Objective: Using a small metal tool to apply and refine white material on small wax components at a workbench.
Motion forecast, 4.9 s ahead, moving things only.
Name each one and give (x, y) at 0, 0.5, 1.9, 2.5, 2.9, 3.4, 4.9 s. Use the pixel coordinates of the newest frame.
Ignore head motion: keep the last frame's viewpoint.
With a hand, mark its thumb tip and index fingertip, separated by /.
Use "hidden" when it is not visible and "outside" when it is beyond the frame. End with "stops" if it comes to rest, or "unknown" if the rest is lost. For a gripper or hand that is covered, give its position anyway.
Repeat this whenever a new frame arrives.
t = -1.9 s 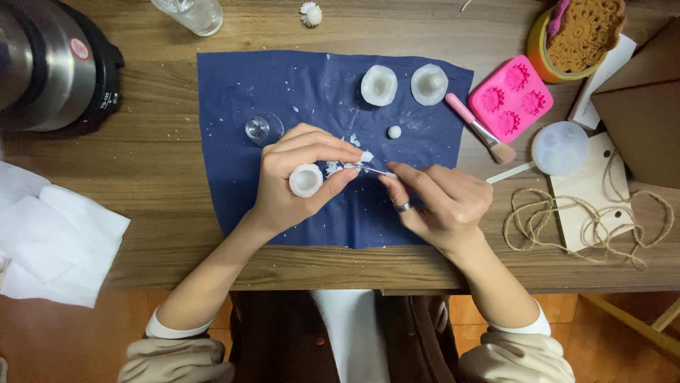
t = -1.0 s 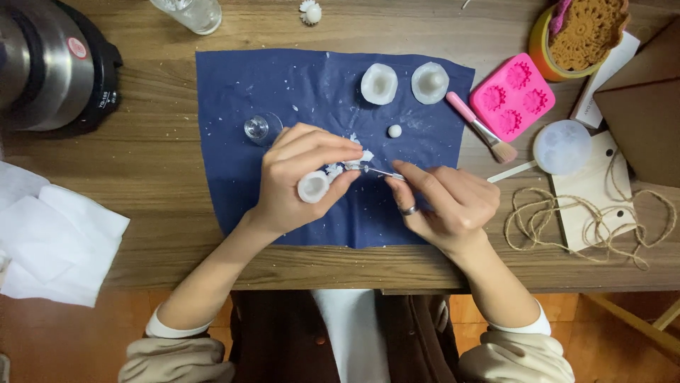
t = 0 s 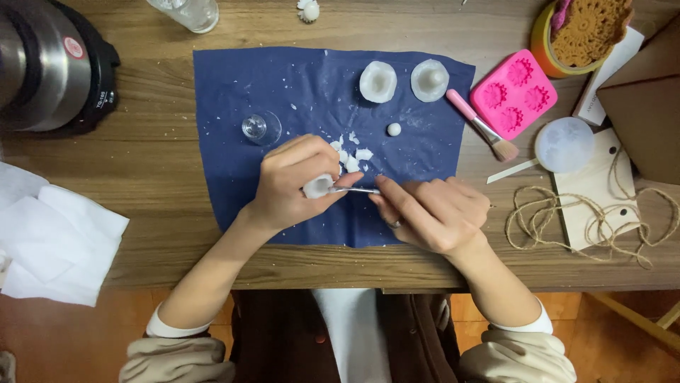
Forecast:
small translucent silicone mold: (318, 187) (333, 192) (331, 187) (330, 196) (325, 181) (333, 190) (330, 188)
thin metal sculpting tool: (370, 191) (356, 186) (365, 185) (360, 197) (367, 187) (357, 186) (364, 188)
right hand: (383, 192)/(383, 181) (370, 189)/(367, 182) (388, 195)/(375, 179) (367, 202)/(366, 195) (377, 193)/(377, 182) (370, 190)/(369, 181) (370, 192)/(378, 187)

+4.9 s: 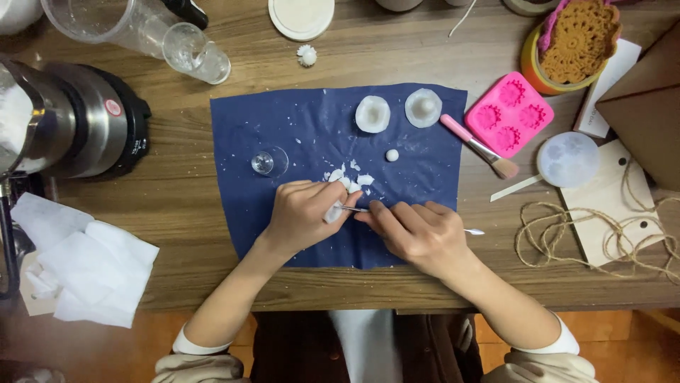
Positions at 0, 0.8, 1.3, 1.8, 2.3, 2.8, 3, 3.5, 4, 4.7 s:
small translucent silicone mold: (334, 212) (341, 212) (333, 216) (344, 220) (332, 216) (323, 210) (320, 203) (337, 208) (322, 193) (337, 200)
left hand: (354, 194)/(339, 206) (355, 192)/(346, 202) (363, 206)/(336, 219) (349, 192)/(346, 204) (352, 188)/(333, 207) (347, 189)/(324, 209) (352, 188)/(325, 206) (355, 187)/(339, 202) (351, 178)/(328, 194) (352, 186)/(352, 184)

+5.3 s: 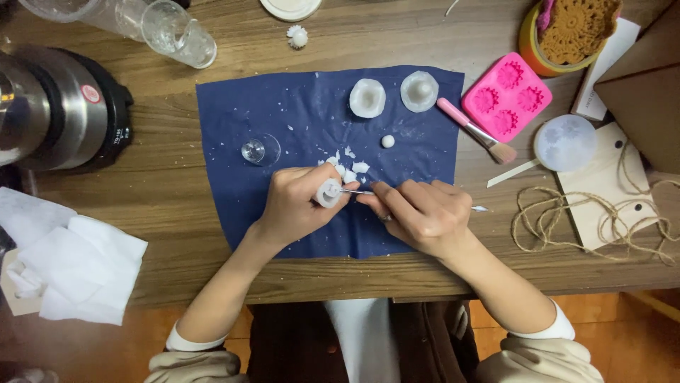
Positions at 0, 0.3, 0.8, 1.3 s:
small translucent silicone mold: (328, 194) (322, 179) (331, 197) (323, 191)
left hand: (353, 182)/(330, 198) (347, 177)/(335, 180) (354, 196)/(339, 196) (358, 189)/(333, 196)
right hand: (373, 197)/(380, 190) (379, 192)/(387, 188) (364, 201)/(374, 195) (376, 200)/(388, 202)

